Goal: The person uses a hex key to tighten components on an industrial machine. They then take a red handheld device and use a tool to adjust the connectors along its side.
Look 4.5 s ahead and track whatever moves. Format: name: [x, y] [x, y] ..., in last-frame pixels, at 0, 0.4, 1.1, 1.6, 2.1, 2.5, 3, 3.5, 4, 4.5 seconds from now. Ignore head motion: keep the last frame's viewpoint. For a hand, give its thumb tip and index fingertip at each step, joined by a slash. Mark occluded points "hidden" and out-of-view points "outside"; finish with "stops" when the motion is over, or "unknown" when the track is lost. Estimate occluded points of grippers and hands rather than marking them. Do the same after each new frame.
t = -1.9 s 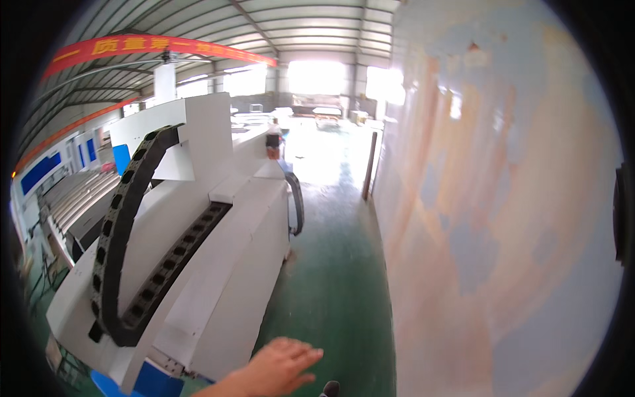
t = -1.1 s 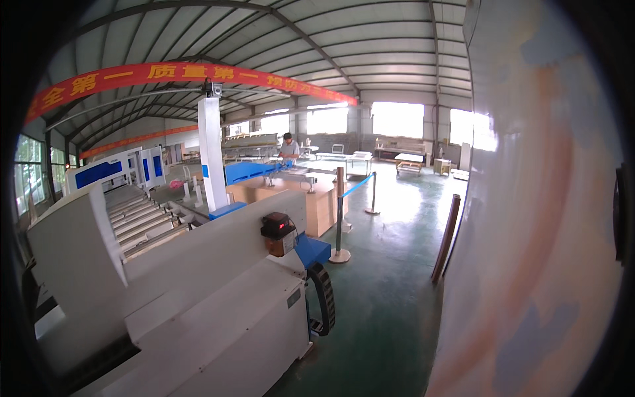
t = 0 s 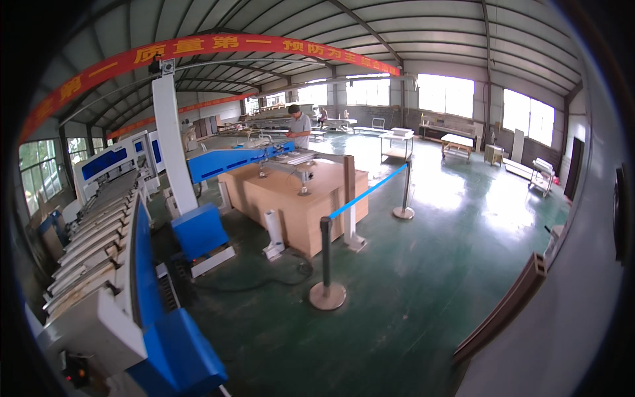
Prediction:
left hand: outside [335, 361]/[330, 363] [389, 292]/[385, 294] [421, 221]/[418, 223] [425, 198]/[423, 199] [419, 185]/[417, 186] [402, 171]/[400, 172] [375, 166]/[373, 170] [342, 159]/[341, 161] [311, 162]/[312, 163]
right hand: outside [443, 349]/[441, 350] [462, 270]/[460, 271] [461, 249]/[462, 249] [452, 206]/[452, 206] [444, 189]/[444, 191] [421, 185]/[421, 186] [377, 162]/[376, 164] [354, 165]/[354, 167] [310, 153]/[309, 154]

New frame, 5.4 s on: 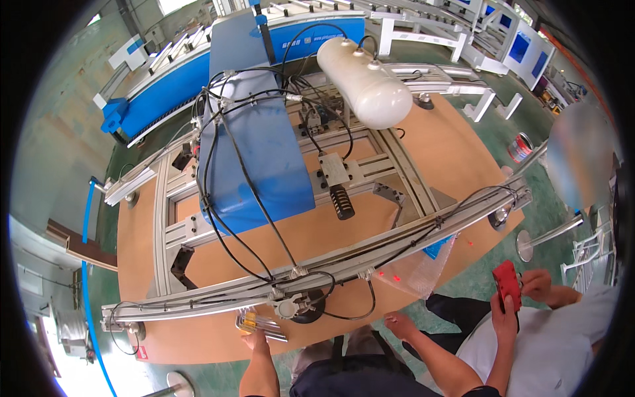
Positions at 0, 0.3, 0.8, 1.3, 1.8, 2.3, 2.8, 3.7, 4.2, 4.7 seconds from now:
hex key set in yellow holder with clear plastic sleeve: [256, 324] [259, 324] [254, 332] [235, 357] [231, 353] [252, 346] [246, 329] [246, 332] [264, 336] [271, 337]
left hand: [261, 323]/[246, 333] [263, 322]/[238, 332] [253, 335]/[252, 334] [232, 362]/[222, 350] [224, 365]/[220, 356] [247, 355]/[233, 340] [269, 332]/[265, 327] [274, 335]/[269, 325] [278, 337]/[272, 329] [291, 340]/[288, 329]
right hand: [386, 322]/[386, 320] [392, 317]/[392, 314] [397, 295]/[394, 293] [355, 223]/[356, 213] [348, 215]/[350, 210] [344, 205]/[335, 187] [347, 179]/[336, 164] [285, 325]/[283, 321] [290, 324]/[291, 318] [300, 326]/[301, 326]

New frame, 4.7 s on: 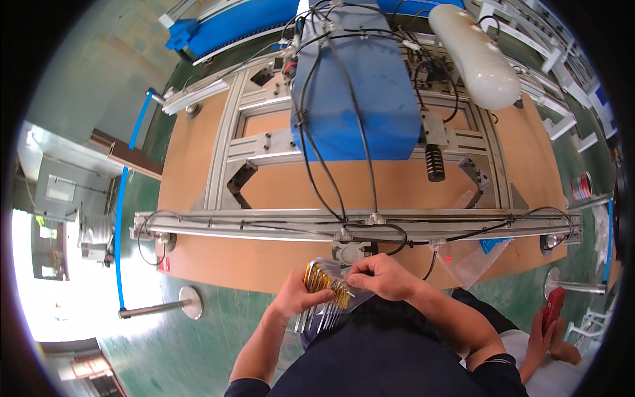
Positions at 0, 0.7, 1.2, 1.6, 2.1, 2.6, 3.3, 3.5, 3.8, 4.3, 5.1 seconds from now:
hex key set in yellow holder with clear plastic sleeve: [325, 289] [316, 283] [315, 283] [310, 275] [310, 278] [308, 275] [304, 296] [297, 301] [298, 298] [303, 295] [300, 271]
long silver hex key: hidden hidden hidden hidden hidden hidden hidden [327, 291] [322, 286] [331, 285] [438, 136]
left hand: [334, 293]/[333, 280] [329, 286]/[324, 279] [326, 285]/[322, 278] [312, 277]/[309, 261] [318, 276]/[314, 273] [314, 275]/[312, 272] [308, 299]/[308, 283] [304, 310]/[305, 293] [304, 306]/[305, 294] [308, 302]/[309, 292] [301, 271]/[297, 266]
right hand: [350, 281]/[349, 282] [348, 281]/[354, 279] [339, 282]/[344, 281] [338, 265]/[339, 262] [335, 273]/[335, 272] [334, 279]/[337, 272] [325, 296]/[325, 292] [343, 276]/[345, 273] [336, 289]/[337, 285] [346, 251]/[340, 259] [444, 138]/[441, 141]

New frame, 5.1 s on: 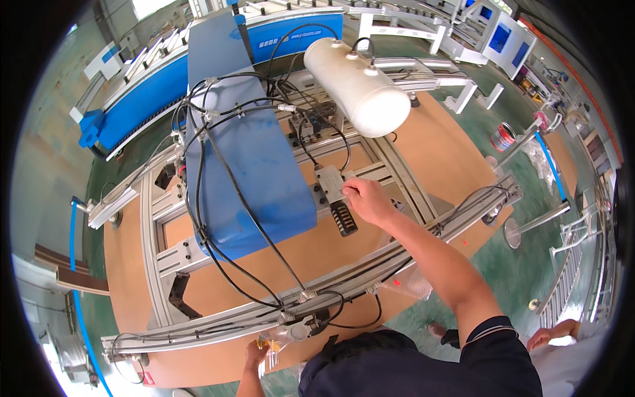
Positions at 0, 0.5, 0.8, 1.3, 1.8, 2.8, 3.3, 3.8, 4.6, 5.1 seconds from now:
hex key set in yellow holder with clear plastic sleeve: [268, 346] [273, 358] [275, 354] [272, 345] [275, 351] [260, 374] [280, 366] [286, 359] [289, 364] [289, 367]
long silver hex key: [340, 190] [330, 195] [331, 195] [367, 198] [319, 324] [273, 350] [297, 365] hidden hidden hidden
left hand: [269, 347]/[263, 342] [264, 345]/[254, 343] [265, 344]/[255, 341] [280, 343]/[259, 336] [276, 349]/[274, 347] [265, 375]/[263, 361] [287, 365]/[289, 354] [292, 360]/[287, 355] [295, 367]/[292, 360] [291, 365]/[284, 361]
right hand: [346, 190]/[345, 193] [337, 193]/[335, 192] [341, 195]/[338, 194] [376, 196]/[376, 195] [336, 299]/[330, 294] [278, 322]/[273, 325] [304, 356]/[295, 356] [303, 361]/[311, 352] [298, 368]/[315, 360] [296, 369]/[312, 359]

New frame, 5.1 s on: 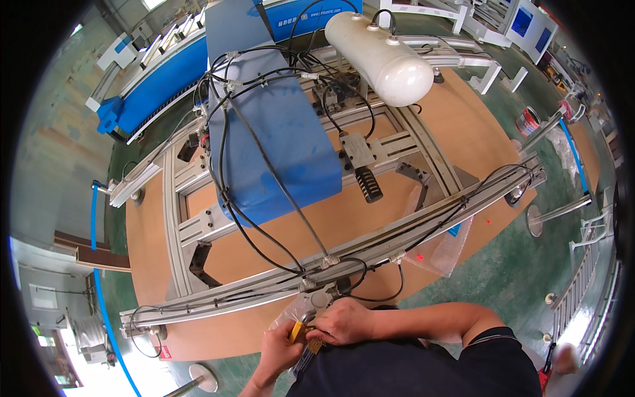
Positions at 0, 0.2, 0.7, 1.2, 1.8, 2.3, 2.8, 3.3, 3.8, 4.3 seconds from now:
hex key set in yellow holder with clear plastic sleeve: [305, 336] [306, 336] [300, 331] [293, 318] [288, 323] [297, 328] [303, 328] [306, 330] [309, 327] [302, 321]
left hand: [307, 335]/[301, 331] [309, 334]/[301, 331] [303, 334]/[298, 326] [303, 322]/[301, 313] [305, 325]/[301, 313] [321, 336]/[313, 309] [324, 335]/[319, 316] [325, 341]/[319, 326] [329, 333]/[322, 319] [325, 326]/[320, 313]
right hand: [312, 339]/[329, 329] [311, 336]/[329, 329] [316, 332]/[320, 326] [321, 317]/[325, 315] [321, 316]/[322, 310] [328, 316]/[331, 312] [333, 315]/[337, 313] [334, 319]/[340, 319] [340, 319]/[338, 315] [334, 312]/[334, 309]

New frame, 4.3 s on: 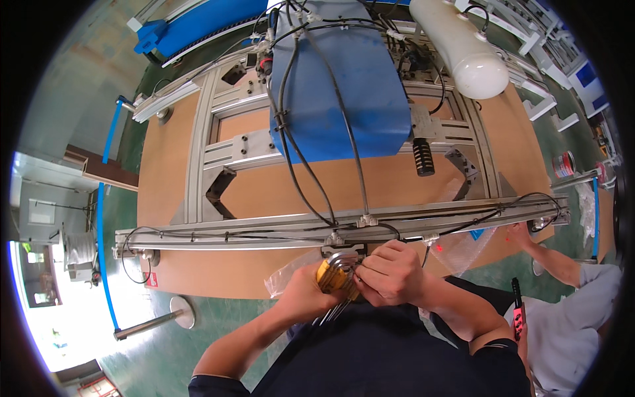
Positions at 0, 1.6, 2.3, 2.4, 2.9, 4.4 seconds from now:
hex key set in yellow holder with clear plastic sleeve: [336, 277] [294, 268] stops
long silver hex key: [355, 277] [418, 128] [420, 135] [420, 142] [421, 141] [426, 130]
left hand: [348, 289]/[344, 272] [294, 275]/[290, 268] [283, 279]/[278, 274] [278, 286]/[273, 281] [272, 294]/[266, 290] [269, 287]/[265, 283]
right hand: [363, 276]/[365, 272] [422, 125]/[423, 127] [420, 147]/[425, 140] [424, 159]/[426, 152] [431, 164]/[430, 154] [437, 142]/[429, 131]

